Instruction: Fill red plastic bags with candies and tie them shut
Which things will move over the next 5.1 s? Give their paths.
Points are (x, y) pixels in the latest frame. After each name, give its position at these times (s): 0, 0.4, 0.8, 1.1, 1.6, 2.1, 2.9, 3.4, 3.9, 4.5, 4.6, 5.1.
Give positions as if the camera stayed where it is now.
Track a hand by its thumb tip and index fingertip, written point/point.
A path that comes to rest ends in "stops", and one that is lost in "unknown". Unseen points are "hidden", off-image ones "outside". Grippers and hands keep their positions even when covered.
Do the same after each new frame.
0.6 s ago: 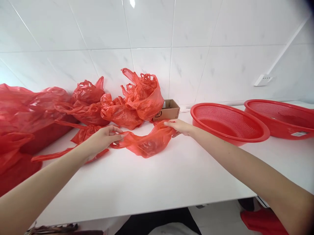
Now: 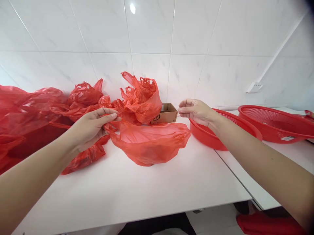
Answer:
red plastic bag with candies: (150, 142) (149, 142) (150, 144) (155, 139) (162, 146) (161, 146) (158, 134) (152, 142) (150, 154) (149, 145) (150, 143) (150, 150)
left hand: (121, 113)/(119, 115) (115, 115)/(116, 110) (116, 107)/(117, 100) (129, 106)/(128, 97) (148, 173)/(147, 148) (150, 162)/(147, 155) (137, 91)/(138, 94) (168, 120)/(164, 117) (154, 109)/(153, 121) (148, 130)/(153, 132) (144, 127)/(150, 128) (133, 140)/(130, 149)
right hand: (177, 111)/(179, 108) (179, 126)/(179, 121) (188, 110)/(187, 104) (189, 113)/(188, 110) (187, 131)/(178, 133) (174, 156)/(170, 148) (180, 97)/(183, 101) (151, 104)/(152, 108) (159, 116)/(158, 109) (156, 115)/(149, 113) (153, 119)/(146, 116) (173, 128)/(173, 132)

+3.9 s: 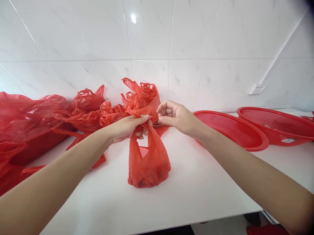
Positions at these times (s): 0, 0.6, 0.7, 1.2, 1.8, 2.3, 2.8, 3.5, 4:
red plastic bag with candies: (149, 162) (148, 151) (149, 149) (151, 155) (154, 157) (154, 154) (150, 153) (150, 152) (147, 154)
left hand: (153, 115)/(152, 127) (147, 136)/(153, 138) (143, 134)/(150, 134) (132, 146)/(130, 156) (141, 143)/(141, 149) (145, 150)/(142, 149) (136, 150)/(135, 151) (128, 144)/(128, 145) (145, 148)/(147, 149)
right hand: (158, 122)/(156, 115) (154, 122)/(148, 119) (152, 125)/(145, 122) (174, 133)/(174, 138) (160, 140)/(160, 142) (164, 142)/(165, 143) (169, 140)/(168, 144) (172, 138)/(174, 141) (170, 137)/(173, 138)

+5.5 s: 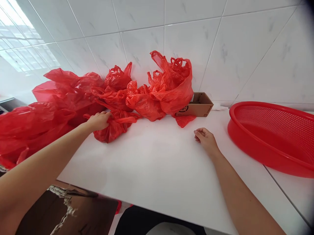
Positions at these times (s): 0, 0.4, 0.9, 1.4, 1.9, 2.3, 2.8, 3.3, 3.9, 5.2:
red plastic bag with candies: (112, 127) (113, 128) (109, 125) (117, 132) stops
red plastic bag: hidden hidden hidden hidden (162, 67) (170, 17) (200, 128) (184, 134) (177, 148) hidden
left hand: (113, 122)/(113, 117) (127, 125)/(125, 113) (125, 124)/(120, 118) (130, 101)/(127, 96) (169, 77)/(167, 74) (164, 38)/(161, 42) (191, 120)/(185, 130) (175, 138)/(167, 125) (149, 128)/(150, 127) unknown
right hand: (193, 130)/(196, 133) (193, 131)/(195, 133) (193, 131)/(195, 133) (193, 130)/(195, 133) (194, 131)/(195, 133) (196, 128)/(196, 131) (206, 123)/(204, 122) (207, 128)/(212, 121) (226, 148)/(217, 141) outside

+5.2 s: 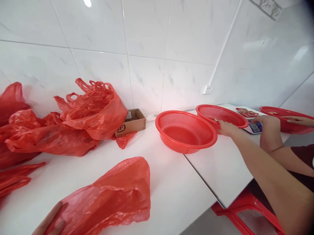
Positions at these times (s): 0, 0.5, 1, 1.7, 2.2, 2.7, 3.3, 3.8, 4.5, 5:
red plastic colander basket with white sticker: (222, 118) (227, 103) (127, 137) (176, 141) stops
red plastic bag: hidden hidden (108, 208) (119, 202) outside (125, 207) (118, 203) (111, 209) stops
dark red candy packet: hidden hidden (183, 156) (183, 156) (183, 156) (183, 156) (183, 156) (183, 156) (171, 141) (120, 197)
right hand: (218, 127)/(218, 122) (215, 113)/(218, 110) (162, 166)/(155, 171) (162, 162)/(160, 153) (149, 198)/(133, 197) (142, 234)/(126, 207) (153, 199)/(134, 186) (151, 207)/(129, 191) (169, 147)/(167, 142) (151, 141)/(151, 135)

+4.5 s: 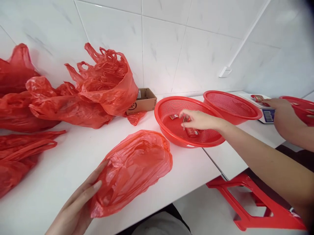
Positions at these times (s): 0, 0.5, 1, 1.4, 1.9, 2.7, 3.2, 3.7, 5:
red plastic bag: (132, 171) (133, 170) (130, 165) (132, 166) (133, 167) (113, 174) (122, 172) (122, 171) (120, 173)
dark red candy packet: (186, 119) (143, 159) stops
large red candy packet: (192, 132) (192, 132) (189, 125) (186, 126) (185, 117) (123, 166) (125, 166) stops
red and white candy packet: (199, 124) (199, 124) (199, 124) (199, 124) (199, 124) (199, 124) (195, 122) (187, 122) (134, 155)
left hand: (100, 175)/(107, 162) (109, 176)/(109, 161) (96, 178)/(87, 164) (100, 180)/(88, 165) (98, 184)/(90, 169) (75, 198)/(51, 184) (96, 186)/(80, 170) (96, 182)/(80, 167) (91, 186)/(75, 171)
right hand: (184, 126)/(180, 121) (167, 118)/(166, 113) (189, 130)/(186, 121) (183, 134)/(181, 121) (186, 118)/(183, 111) (117, 190)/(114, 163) (192, 127)/(191, 116) (187, 123)/(187, 119) (177, 109)/(174, 105)

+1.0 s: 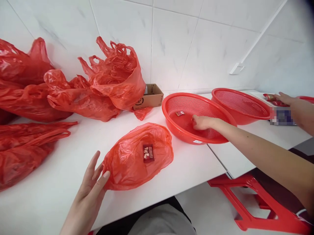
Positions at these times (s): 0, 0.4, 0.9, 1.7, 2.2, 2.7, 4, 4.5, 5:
red plastic bag: (138, 157) (139, 158) (140, 158) (122, 163) (131, 162) (131, 161) (128, 162) (127, 161) (126, 161)
large red candy packet: (195, 122) (192, 122) (192, 114) (130, 157) stops
red and white candy packet: (206, 121) (206, 121) (206, 121) (206, 121) (202, 119) (195, 118) (141, 148) stops
small red and gold candy: (198, 117) (198, 117) (198, 117) (198, 117) (198, 117) (198, 117) (198, 117) (192, 111) (183, 110)
left hand: (108, 165)/(98, 152) (111, 167)/(99, 153) (109, 170)/(100, 158) (91, 181)/(69, 166) (108, 172)/(93, 157) (108, 168)/(93, 154) (103, 171)/(89, 157) (104, 165)/(91, 153) (100, 168)/(87, 156)
right hand: (195, 127)/(193, 118) (189, 131)/(187, 118) (194, 114)/(190, 108) (125, 178)/(122, 154) (199, 124)/(197, 113) (195, 120)/(194, 115) (185, 105)/(181, 101) (192, 116)/(188, 112) (179, 112)/(179, 113)

